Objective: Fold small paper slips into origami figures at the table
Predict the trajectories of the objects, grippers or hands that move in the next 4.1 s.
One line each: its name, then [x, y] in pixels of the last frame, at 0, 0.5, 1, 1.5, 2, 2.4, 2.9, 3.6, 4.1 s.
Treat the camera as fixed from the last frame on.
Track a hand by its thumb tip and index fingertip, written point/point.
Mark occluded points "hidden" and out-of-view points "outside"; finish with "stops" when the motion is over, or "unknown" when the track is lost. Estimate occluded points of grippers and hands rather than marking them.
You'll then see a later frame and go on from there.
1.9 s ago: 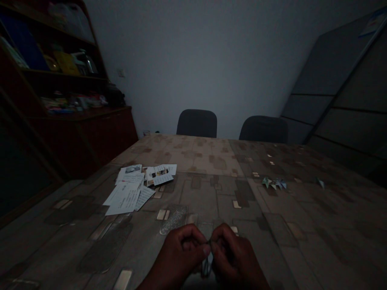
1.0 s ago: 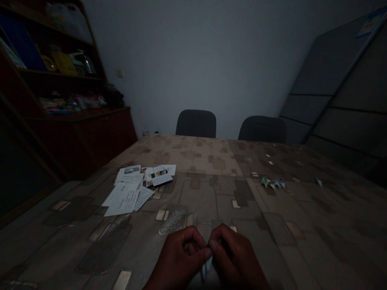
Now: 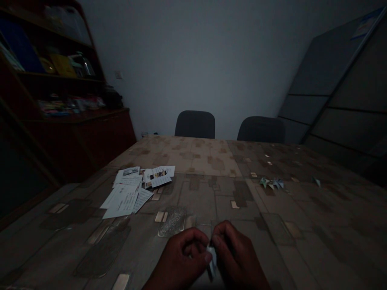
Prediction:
small folded printed paper slip: [211, 261] [206, 257] [205, 260] [206, 255] [207, 250] [205, 243] stops
left hand: [210, 254]/[207, 251] [208, 245]/[201, 251] [204, 245]/[201, 254] [206, 244]/[201, 251] [207, 248]/[203, 242] [204, 242]/[198, 239] [204, 242]/[199, 238] [199, 239]/[201, 243] [199, 238]/[202, 247]
right hand: [216, 236]/[215, 248] [209, 246]/[209, 247] [209, 246]/[209, 250] [211, 240]/[211, 247] [211, 242]/[211, 244] [207, 250]/[207, 237] [210, 247]/[208, 239] [211, 250]/[206, 244] [211, 248]/[208, 246]

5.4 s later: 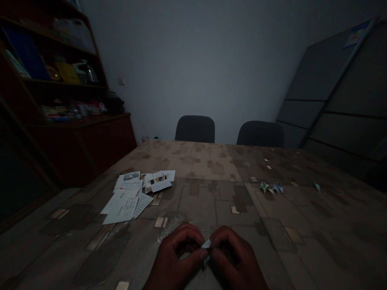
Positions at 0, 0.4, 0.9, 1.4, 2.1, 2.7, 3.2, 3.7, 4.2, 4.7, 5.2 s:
small folded printed paper slip: [206, 249] [208, 250] [208, 251] [205, 245] [202, 236] [204, 241] [207, 239] [206, 244] [206, 247] [208, 248] [209, 252]
left hand: [206, 250]/[203, 254] [208, 250]/[203, 254] [205, 246]/[202, 255] [200, 239]/[196, 249] [201, 232]/[194, 245] [203, 241]/[194, 245] [203, 237]/[195, 229] [203, 248]/[202, 252] [205, 249]/[199, 251] [206, 250]/[199, 237] [205, 259]/[201, 245]
right hand: [213, 252]/[212, 254] [210, 246]/[214, 255] [212, 241]/[214, 252] [208, 248]/[213, 259] [206, 251]/[211, 266] [206, 257]/[210, 260] [208, 245]/[214, 251] [209, 251]/[209, 256] [211, 248]/[211, 258] [211, 241]/[216, 249] [213, 239]/[219, 248]

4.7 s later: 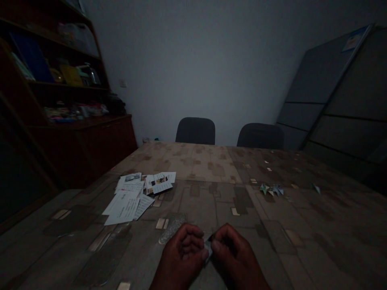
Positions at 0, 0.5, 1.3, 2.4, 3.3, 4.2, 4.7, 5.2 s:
small folded printed paper slip: [209, 249] [209, 253] [205, 248] [219, 235] [210, 248] [204, 235] [204, 245] [206, 247]
left hand: [206, 251]/[200, 238] [205, 261]/[202, 247] [204, 250]/[199, 256] [200, 246]/[200, 252] [209, 251]/[200, 263] [199, 238]/[201, 245] unknown
right hand: [211, 242]/[217, 251] [214, 241]/[219, 249] [214, 248]/[212, 250] [226, 228]/[229, 235] [219, 243]/[223, 252] [221, 228]/[222, 248] [209, 253]/[209, 247] [210, 256]/[210, 241]

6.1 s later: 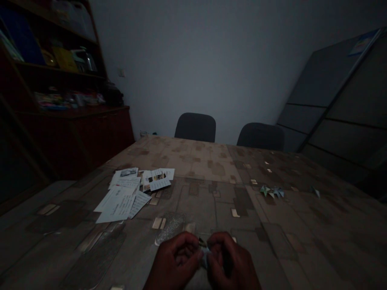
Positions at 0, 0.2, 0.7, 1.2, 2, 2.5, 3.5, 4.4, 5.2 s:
left hand: [204, 252]/[200, 252] [203, 247]/[200, 245] [205, 249]/[203, 246] [205, 255]/[201, 250] [206, 255]/[205, 250] [198, 258]/[206, 250] [202, 244]/[201, 240] [202, 246]/[201, 242] [200, 242]/[206, 243]
right hand: [210, 256]/[207, 250] [210, 255]/[207, 251] [210, 250]/[209, 251] [212, 249]/[208, 250] [214, 258]/[210, 258] [214, 260]/[209, 261] [207, 259]/[204, 250] [206, 257]/[205, 252] [210, 252]/[208, 250]

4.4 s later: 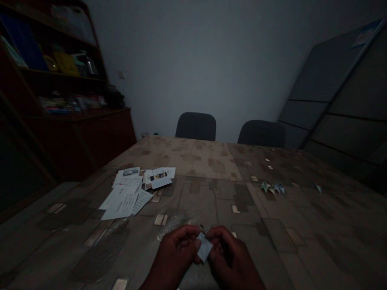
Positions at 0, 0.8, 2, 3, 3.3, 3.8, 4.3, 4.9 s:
small folded printed paper slip: [204, 246] [208, 247] [208, 251] [207, 251] [207, 252] [203, 250] [203, 252] [202, 256]
left hand: [203, 240]/[202, 237] [201, 237]/[207, 238] [203, 255]/[211, 239] [201, 253]/[212, 239] [201, 261]/[212, 244] [197, 258]/[211, 246] [199, 257]/[213, 248] [203, 246]/[213, 253]
right hand: [207, 251]/[206, 246] [211, 246]/[209, 245] [212, 253]/[210, 247] [213, 257]/[210, 250] [213, 257]/[211, 253] [209, 259]/[206, 252] [208, 259]/[205, 252] [201, 265]/[201, 253]

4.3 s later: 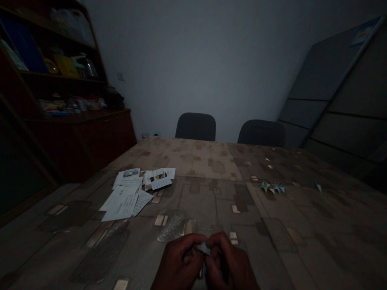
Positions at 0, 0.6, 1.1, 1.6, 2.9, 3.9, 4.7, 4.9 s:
small folded printed paper slip: [203, 252] [202, 256] [206, 258] [204, 257] [209, 265] [211, 272] [208, 270] [208, 268]
left hand: [199, 257]/[213, 248] [203, 246]/[213, 253] [205, 251]/[214, 247] [198, 237]/[210, 243] [209, 249]/[217, 253] [214, 257]/[216, 265] [208, 267]/[214, 259] [206, 269]/[212, 258]
right hand: [209, 259]/[205, 252] [201, 265]/[201, 253] [212, 254]/[208, 251] [211, 252]/[210, 251] [210, 251]/[209, 254] [215, 252]/[210, 258] [217, 254]/[211, 260] [214, 256]/[209, 260]

